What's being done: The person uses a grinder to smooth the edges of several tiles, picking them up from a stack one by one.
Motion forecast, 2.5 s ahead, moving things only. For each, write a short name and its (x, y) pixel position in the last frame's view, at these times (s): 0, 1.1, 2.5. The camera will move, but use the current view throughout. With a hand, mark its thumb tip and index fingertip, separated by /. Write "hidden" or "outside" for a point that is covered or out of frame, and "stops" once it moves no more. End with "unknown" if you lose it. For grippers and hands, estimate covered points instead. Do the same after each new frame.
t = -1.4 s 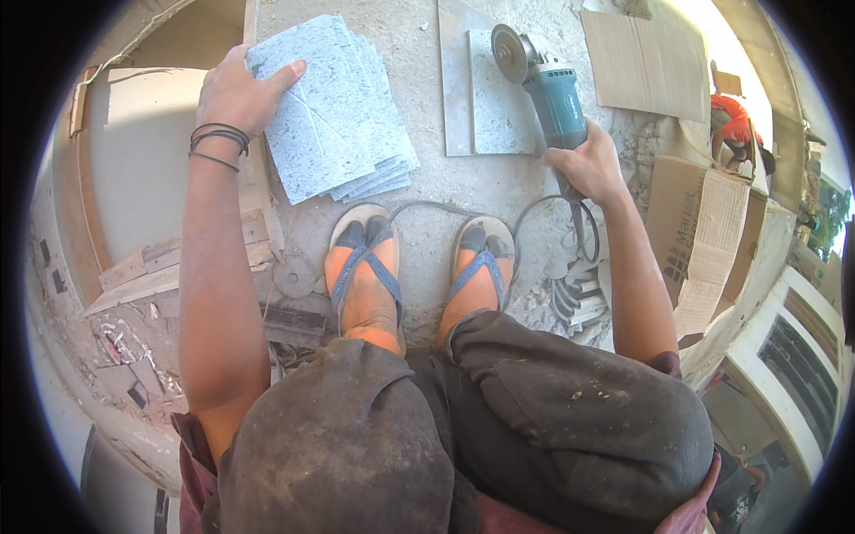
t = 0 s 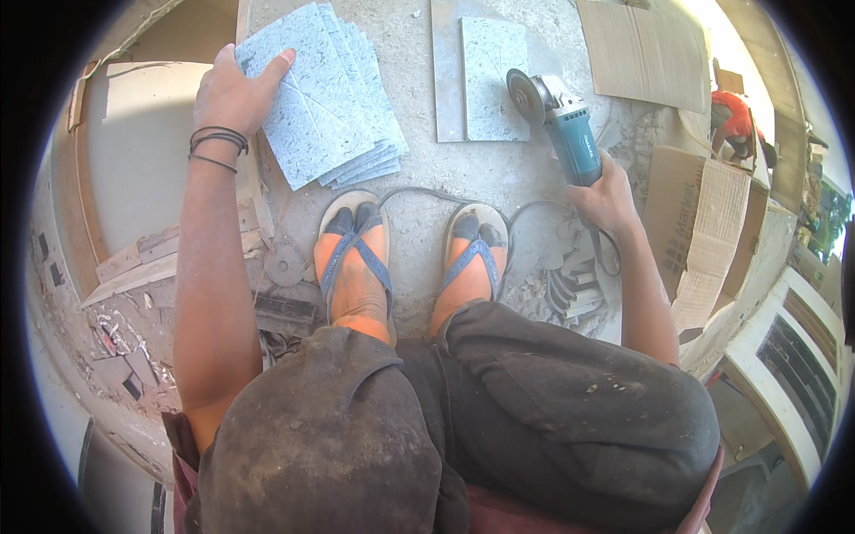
teal angle grinder: (568, 133) (567, 100) (596, 150)
left hand: (292, 55)/(231, 51) (532, 205)/(510, 155) (491, 172)/(482, 156)
right hand: (571, 183)/(580, 159) (530, 119)/(537, 121) (580, 171)/(568, 167)

